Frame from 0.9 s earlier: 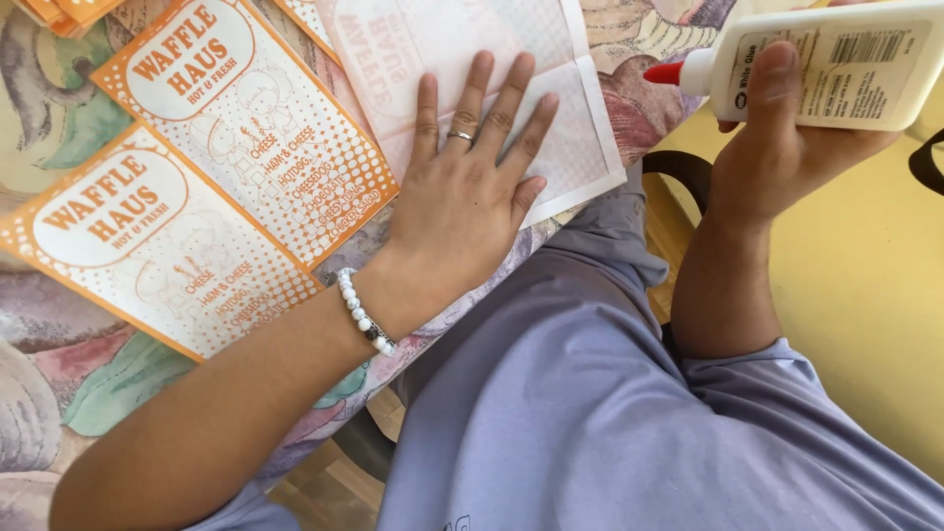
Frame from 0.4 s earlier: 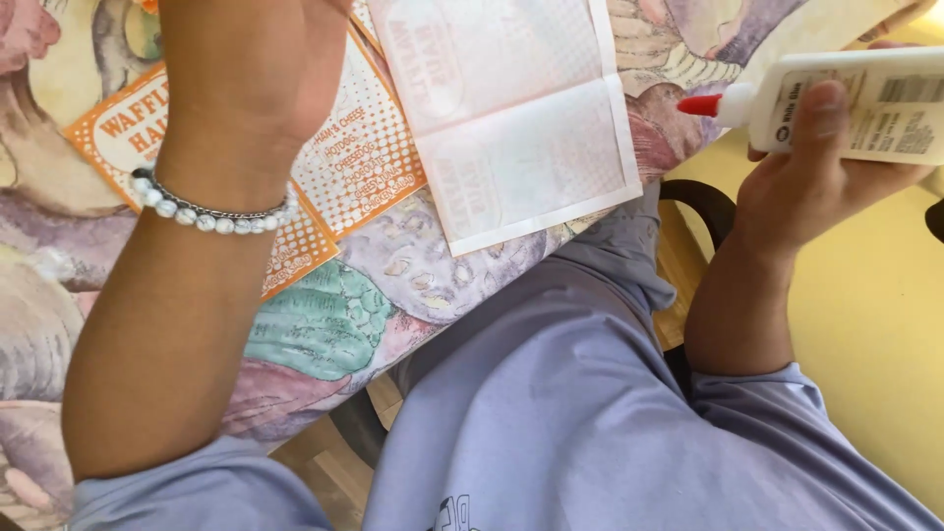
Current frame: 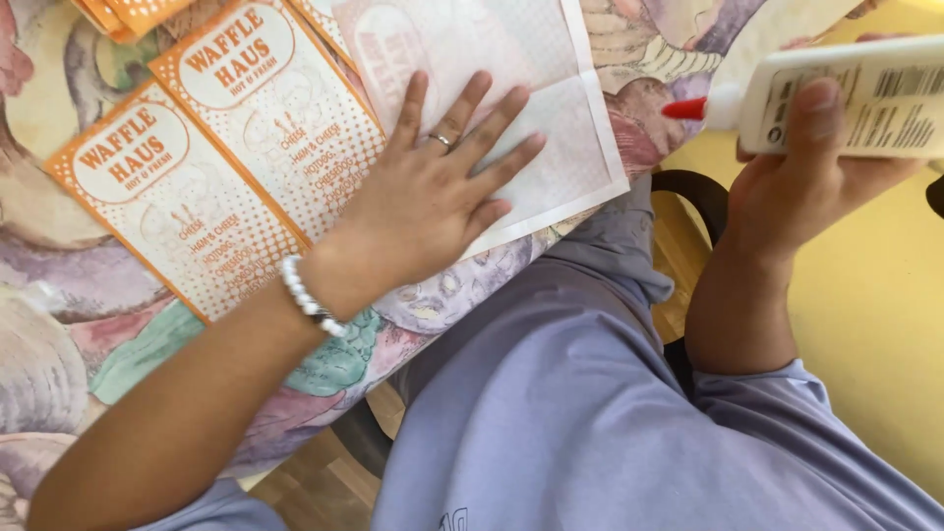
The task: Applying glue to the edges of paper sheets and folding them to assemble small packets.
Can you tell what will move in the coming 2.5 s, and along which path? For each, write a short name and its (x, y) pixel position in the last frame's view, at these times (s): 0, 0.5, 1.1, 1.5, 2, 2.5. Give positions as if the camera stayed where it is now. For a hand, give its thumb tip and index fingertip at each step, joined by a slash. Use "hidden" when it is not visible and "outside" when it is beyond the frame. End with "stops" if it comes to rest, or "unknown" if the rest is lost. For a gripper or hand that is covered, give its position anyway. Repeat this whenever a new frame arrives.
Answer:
white glue bottle with red tip: (838, 99) (821, 131) (787, 136) (642, 180) (600, 198) (611, 179)
white paper sheet with folded edges: (490, 103) (496, 113) (483, 84) (481, 96) stops
left hand: (517, 209)/(551, 135) (497, 59)/(424, 26) (430, 37)/(392, 20) (438, 115)/(423, 24) (468, 197)/(472, 134) (449, 207)/(454, 144)
right hand: (825, 88)/(918, 88) (788, 117)/(885, 100) (752, 130)/(837, 108) (596, 180)/(654, 137) (553, 198)/(603, 158) (572, 159)/(615, 139)

